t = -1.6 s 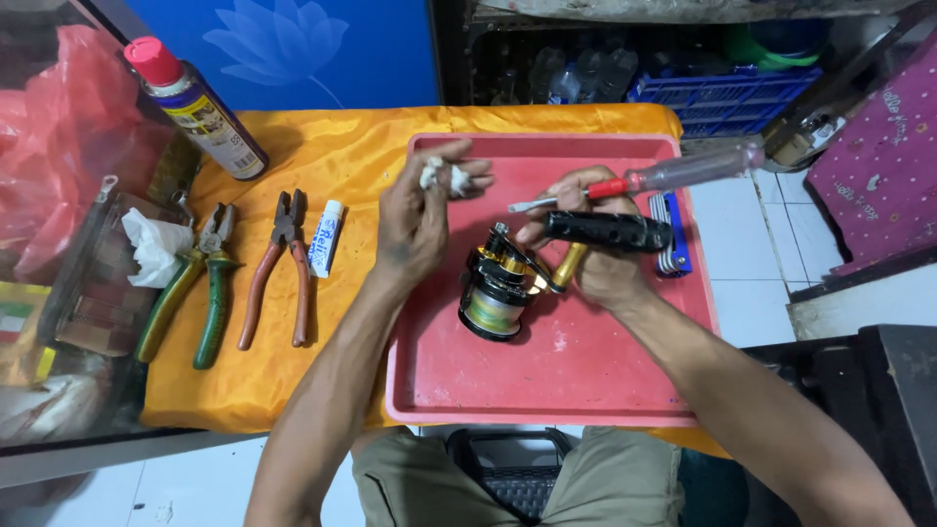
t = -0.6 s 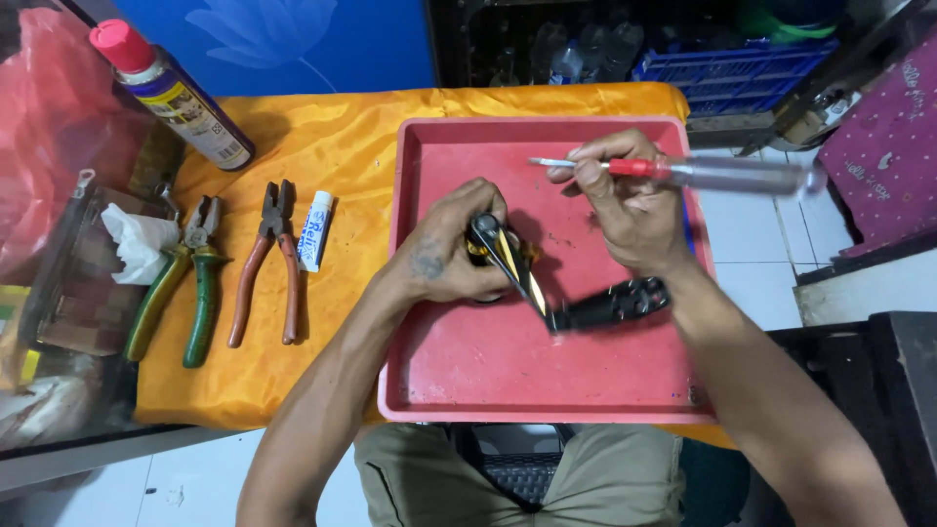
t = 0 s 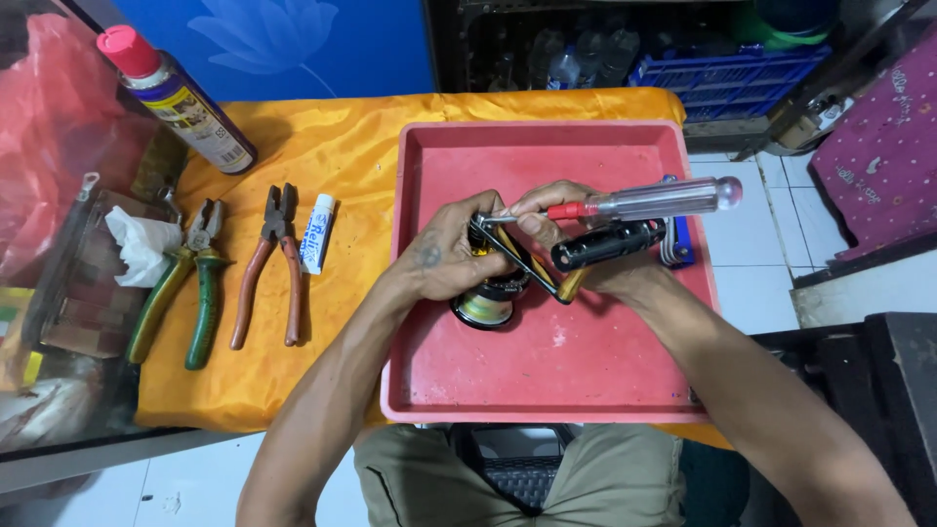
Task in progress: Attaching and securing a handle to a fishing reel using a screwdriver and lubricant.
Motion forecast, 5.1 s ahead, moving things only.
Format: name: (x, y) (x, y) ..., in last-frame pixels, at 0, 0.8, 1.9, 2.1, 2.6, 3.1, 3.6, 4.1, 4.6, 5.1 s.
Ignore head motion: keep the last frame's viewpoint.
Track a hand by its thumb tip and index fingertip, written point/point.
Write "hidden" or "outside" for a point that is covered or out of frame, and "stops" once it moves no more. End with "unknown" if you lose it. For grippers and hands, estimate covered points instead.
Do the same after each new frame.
black and gold fishing reel with crank handle: (495, 271) (496, 278) (493, 282) (494, 281) (494, 282) (496, 285) (477, 231) (484, 230) (493, 237) (500, 235)
screwdriver with clear and red handle: (608, 205) (601, 214) (596, 215) (599, 211) (600, 208) (606, 209) (787, 145) (632, 214) (592, 230) (613, 196)
left hand: (505, 261)/(496, 237) (513, 270)/(505, 246) (519, 277)/(513, 254) (517, 277)/(513, 255) (517, 280)/(512, 257) (522, 282)/(521, 256) (487, 212)/(453, 199) (492, 206)/(467, 188) (501, 201)/(504, 187) (520, 250)/(517, 198)
right hand: (521, 214)/(519, 210) (514, 224)/(512, 224) (513, 228)/(507, 227) (513, 225)/(508, 226) (513, 223)/(509, 221) (511, 221)/(508, 217) (705, 103)/(700, 89) (552, 167)/(553, 160) (500, 208)/(498, 204) (520, 191)/(512, 183)

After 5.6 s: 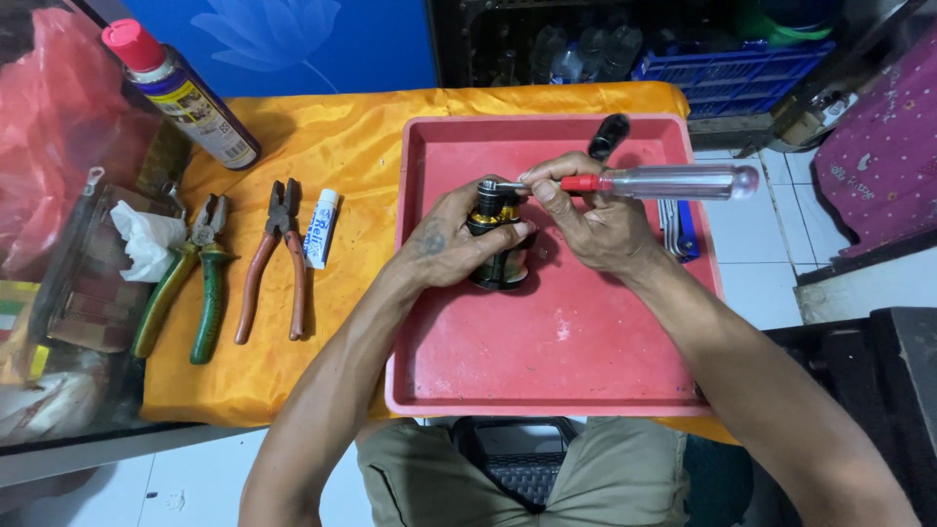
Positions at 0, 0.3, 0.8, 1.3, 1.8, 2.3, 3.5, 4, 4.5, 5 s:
screwdriver with clear and red handle: (627, 183) (620, 189) (618, 202) (623, 189) (618, 186) (626, 178) (618, 202) (611, 213) (624, 198) (644, 187)
left hand: (537, 247)/(536, 209) (534, 246)/(528, 210) (536, 243)/(540, 197) (534, 252)/(539, 205) (537, 250)/(539, 210) (541, 248)/(545, 210) (533, 240)/(523, 200) (534, 231)/(521, 193) (535, 236)/(516, 198) (533, 240)/(513, 203)
right hand: (534, 181)/(524, 178) (532, 187)/(523, 182) (526, 195)/(519, 188) (533, 188)/(522, 185) (528, 187)/(521, 181) (537, 182)/(527, 179) (529, 193)/(522, 189) (524, 194)/(515, 197) (532, 191)/(523, 190) (545, 185)/(539, 186)

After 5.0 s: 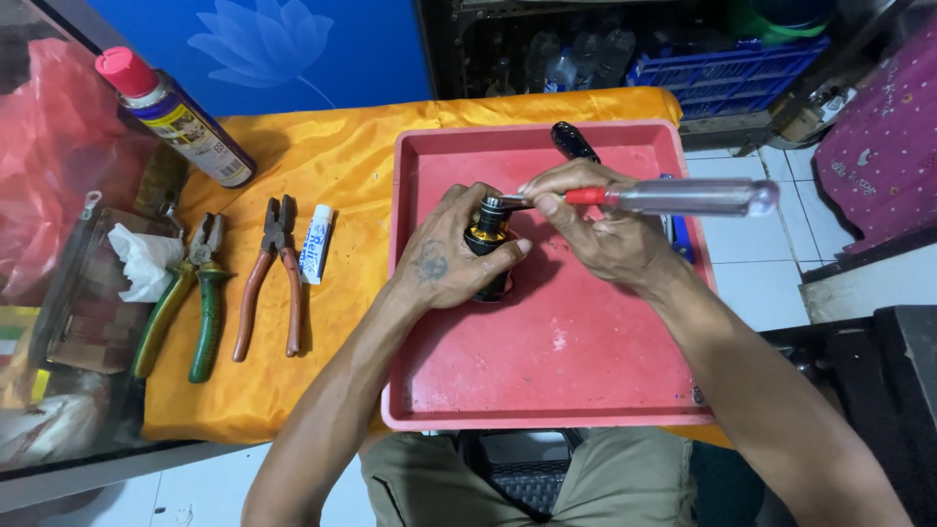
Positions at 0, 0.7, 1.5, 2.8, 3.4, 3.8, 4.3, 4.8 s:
screwdriver with clear and red handle: (632, 196) (628, 195) (630, 190) (629, 186) (614, 216) (613, 220) (617, 208) (670, 183)
right hand: (534, 197)/(528, 198) (533, 196)/(526, 203) (538, 194)/(534, 205) (535, 198)/(530, 205) (522, 203)/(517, 212) (525, 205)/(518, 212) (527, 201)/(523, 209) (575, 170)/(563, 175)

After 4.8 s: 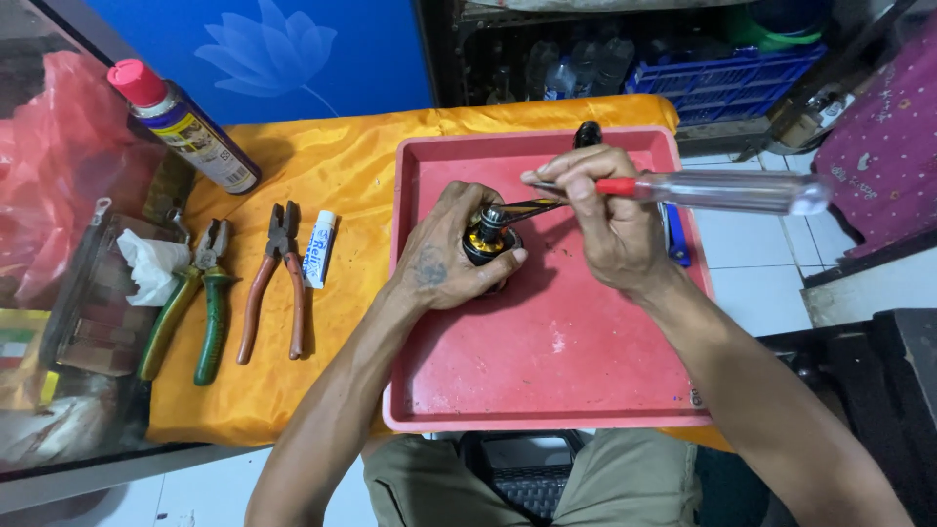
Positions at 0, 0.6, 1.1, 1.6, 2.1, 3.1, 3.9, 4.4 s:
screwdriver with clear and red handle: (663, 187) (688, 185) (640, 123) (527, 159) (536, 181) (531, 101) (510, 121) (507, 128)
left hand: (521, 257)/(500, 213) (514, 279)/(504, 219) (501, 280)/(515, 227) (500, 284)/(506, 217) (520, 282)/(506, 207) (475, 205)/(505, 205) (474, 204)/(503, 204) (478, 198)/(495, 211)
right hand: (570, 175)/(559, 180) (589, 199)/(568, 184) (650, 134)/(620, 105) (535, 173)/(517, 142) (543, 180)/(574, 168) (532, 40)/(530, 31) (485, 134)/(473, 131) (484, 136)/(484, 164)

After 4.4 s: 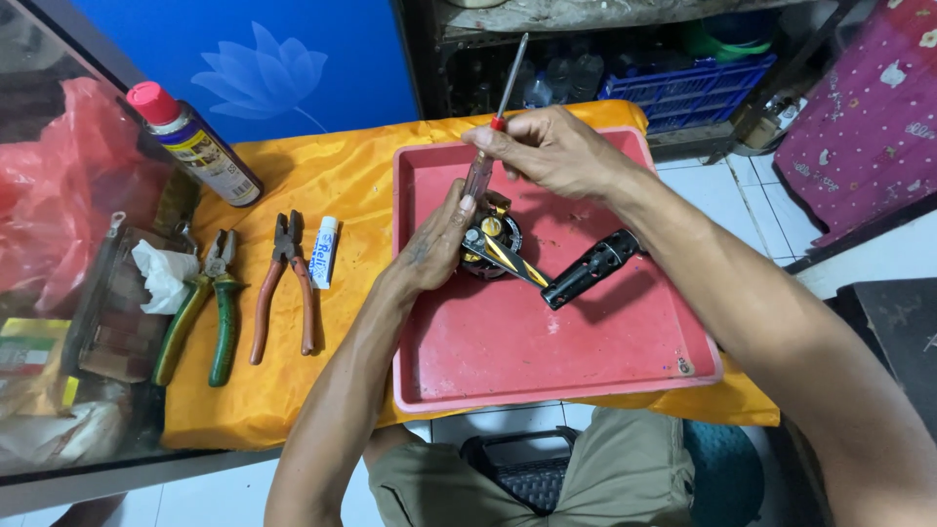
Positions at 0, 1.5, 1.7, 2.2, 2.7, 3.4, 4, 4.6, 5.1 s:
screwdriver with clear and red handle: (496, 127) (495, 156) (492, 168) (490, 194) (481, 184) (496, 191) (488, 178) (503, 175) (489, 164)
left hand: (473, 191)/(488, 205) (508, 239)/(501, 219) (506, 239)/(507, 221) (497, 243)/(502, 234) (499, 235)/(497, 246) (507, 239)/(498, 232) (507, 242)/(517, 228) (494, 247)/(481, 250) (504, 243)/(480, 252)
right hand: (477, 135)/(477, 161) (480, 182)/(521, 65) (483, 188)/(518, 87) (464, 220)/(506, 164) (465, 194)/(483, 138) (498, 169)/(498, 139) (456, 181)/(470, 122) (540, 147)/(475, 185) (514, 105)/(462, 163)

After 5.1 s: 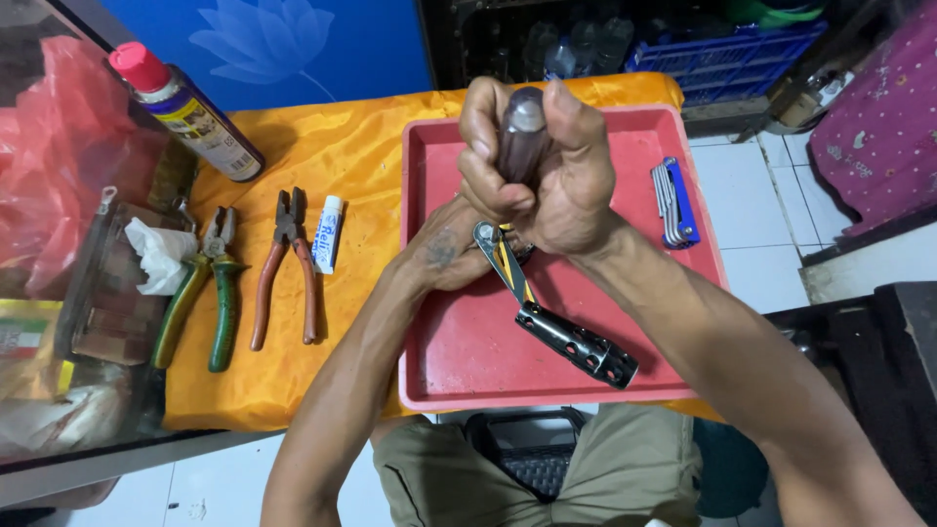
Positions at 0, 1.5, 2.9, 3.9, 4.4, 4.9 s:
black and gold fishing reel with crank handle: (502, 246) (505, 230) (493, 220) stops
screwdriver with clear and red handle: (518, 158) (567, 171) (599, 134) (551, 148) (546, 167) (555, 170)
left hand: (524, 236)/(497, 244) (529, 231)/(531, 182) (512, 211)/(491, 179) (516, 210)/(492, 176) (515, 208)/(490, 177) (525, 215)/(502, 168)
right hand: (555, 88)/(485, 154) (548, 187)/(543, 151) (604, 108)/(585, 90) (563, 130)/(530, 113) (551, 159)/(529, 146) (604, 137)/(533, 159)

